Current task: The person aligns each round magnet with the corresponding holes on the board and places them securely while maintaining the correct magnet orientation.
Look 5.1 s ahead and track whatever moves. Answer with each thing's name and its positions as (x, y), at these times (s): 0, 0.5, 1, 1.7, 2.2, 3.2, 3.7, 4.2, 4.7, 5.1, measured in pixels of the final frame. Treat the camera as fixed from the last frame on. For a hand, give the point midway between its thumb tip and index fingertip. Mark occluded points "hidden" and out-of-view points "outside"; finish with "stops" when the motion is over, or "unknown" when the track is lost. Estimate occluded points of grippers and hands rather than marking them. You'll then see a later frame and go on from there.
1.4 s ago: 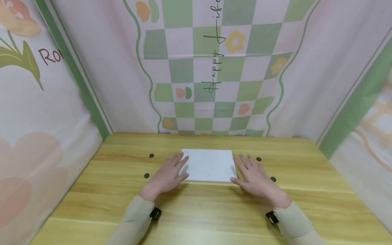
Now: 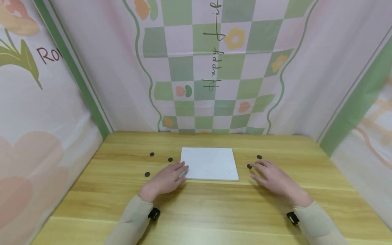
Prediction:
right hand: (259, 170) (266, 171) (272, 173) (278, 176) stops

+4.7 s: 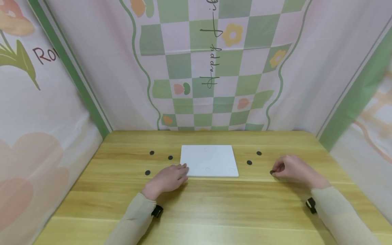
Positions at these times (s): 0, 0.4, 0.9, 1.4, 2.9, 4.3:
round black magnet: (272, 172) (271, 172) (267, 170) (261, 168) (250, 165) (239, 166)
right hand: (280, 174) (280, 173) (276, 172) (272, 170) (260, 167) (249, 167)

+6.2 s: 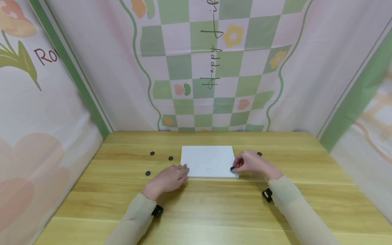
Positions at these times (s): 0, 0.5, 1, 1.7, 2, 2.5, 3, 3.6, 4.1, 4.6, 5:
right hand: (242, 170) (241, 171) (241, 171) (241, 171) (241, 171) (241, 171) (243, 169) (248, 168) (250, 168) (254, 167) (256, 166)

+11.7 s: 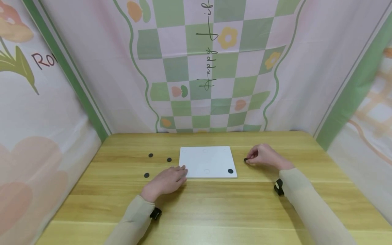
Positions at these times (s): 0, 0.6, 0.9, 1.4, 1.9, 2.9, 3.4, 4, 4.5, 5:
round black magnet: (246, 159) (245, 158) (244, 157) (243, 156) (242, 155) (238, 152) (236, 152) (233, 151) (231, 150) (229, 150)
right hand: (256, 161) (255, 159) (254, 159) (253, 157) (251, 156) (247, 153) (245, 152) (243, 152) (240, 152) (238, 151)

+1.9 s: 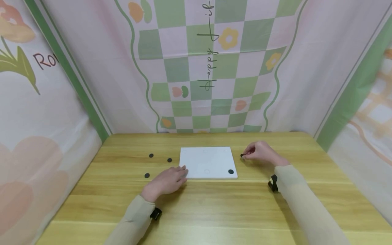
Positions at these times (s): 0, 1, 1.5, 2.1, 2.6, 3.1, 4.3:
round black magnet: (243, 155) (238, 153) (237, 152) (234, 151) (232, 151) (229, 150) (227, 150)
right hand: (252, 157) (247, 154) (246, 153) (243, 152) (241, 152) (238, 152) (236, 151)

